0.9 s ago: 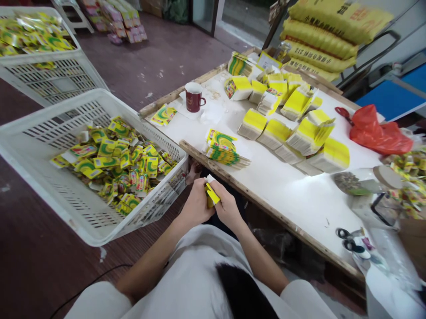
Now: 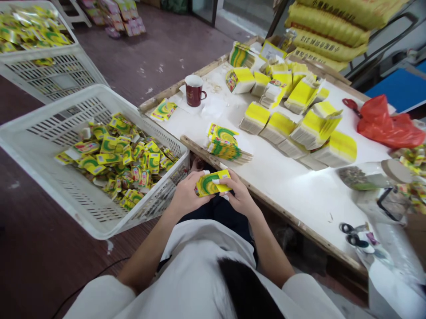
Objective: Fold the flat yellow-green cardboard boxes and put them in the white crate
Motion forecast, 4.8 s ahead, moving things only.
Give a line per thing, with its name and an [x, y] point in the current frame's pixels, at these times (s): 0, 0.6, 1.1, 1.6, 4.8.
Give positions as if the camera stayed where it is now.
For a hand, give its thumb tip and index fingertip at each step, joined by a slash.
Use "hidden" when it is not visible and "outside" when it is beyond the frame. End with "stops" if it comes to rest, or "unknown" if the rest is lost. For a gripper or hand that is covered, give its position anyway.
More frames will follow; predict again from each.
left hand: [212, 194]/[209, 174] [204, 179]/[196, 167] stops
right hand: [219, 192]/[214, 183] [219, 196]/[214, 188] [219, 192]/[215, 184] [218, 190]/[217, 185] [211, 173]/[218, 169]

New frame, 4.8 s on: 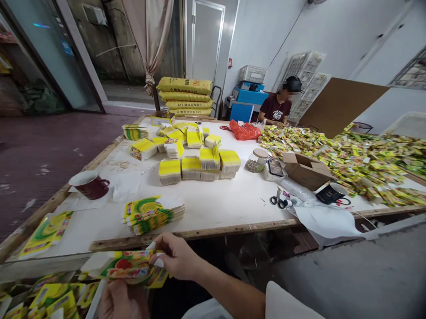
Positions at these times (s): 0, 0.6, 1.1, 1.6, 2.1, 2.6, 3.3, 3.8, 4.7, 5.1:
yellow-green cardboard box: [126, 265] [124, 274] [147, 288] [155, 268] [167, 280] [164, 275] [162, 278] [152, 282] [157, 281] [161, 261]
right hand: [141, 272]/[153, 254] [151, 275]/[148, 273] [173, 257]/[164, 263] [167, 267]/[159, 260] [167, 254]/[165, 264] [165, 261]/[154, 259] [169, 279]/[154, 253] [166, 281]/[154, 281] [172, 282]/[158, 278] [174, 263]/[163, 255]

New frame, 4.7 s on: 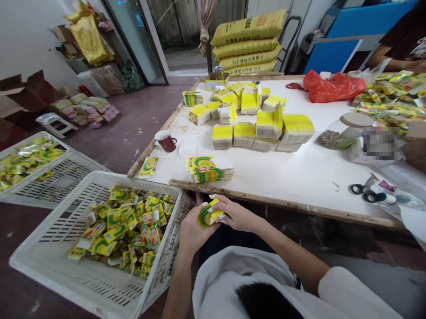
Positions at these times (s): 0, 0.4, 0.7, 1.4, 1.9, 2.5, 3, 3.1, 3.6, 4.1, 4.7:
yellow-green cardboard box: [210, 214] [213, 203] [213, 198] [213, 200] [211, 199] hidden hidden hidden hidden hidden hidden
yellow-green cardboard box: hidden hidden hidden hidden hidden [204, 164] [185, 213] [182, 217] [200, 208] [207, 214] [216, 210]
left hand: [217, 223]/[209, 206] [216, 212]/[198, 195] [203, 203]/[195, 196] [209, 202]/[201, 197] [205, 202]/[196, 197] [162, 218]/[150, 220] [175, 218]/[187, 203] [168, 218]/[185, 208] [191, 210]/[191, 205] [222, 219]/[211, 205] [223, 216]/[205, 196]
right hand: [220, 220]/[211, 213] [223, 208]/[215, 199] [225, 204]/[219, 197] [222, 201]/[222, 177] [223, 192]/[218, 178] [210, 168]/[212, 164] [202, 219]/[204, 209] [196, 234]/[200, 217] [214, 206]/[210, 207] [215, 214]/[207, 215] [222, 194]/[216, 200]

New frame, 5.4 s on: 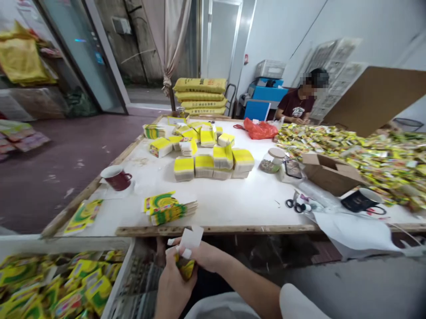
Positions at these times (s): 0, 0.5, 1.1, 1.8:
yellow-green cardboard box: [186, 257] [176, 258] [180, 261] [180, 263]
left hand: [190, 264]/[180, 250] [180, 266]/[167, 251] [180, 276]/[174, 254] [186, 278]/[176, 257]
right hand: [177, 251]/[168, 245] [185, 252]/[170, 238] [192, 262]/[182, 262] [190, 268]/[180, 249]

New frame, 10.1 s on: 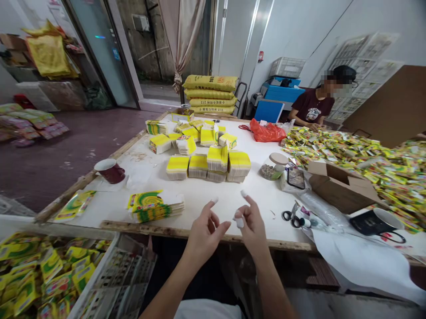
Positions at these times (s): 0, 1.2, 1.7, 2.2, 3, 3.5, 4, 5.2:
yellow-green cardboard box: [146, 200] [146, 200] [146, 200] [145, 203] [145, 212] [168, 227] [163, 232] [164, 240]
left hand: [229, 219]/[219, 199] [202, 215]/[198, 215] [172, 261]/[178, 284] [155, 265]/[164, 271] [138, 254]/[151, 249] unknown
right hand: [237, 212]/[242, 193] [221, 220]/[223, 213] [187, 247]/[190, 259] [161, 204]/[162, 200] [169, 223]/[168, 217] [188, 243]/[189, 232] [167, 266]/[180, 248] [172, 251]/[174, 237]

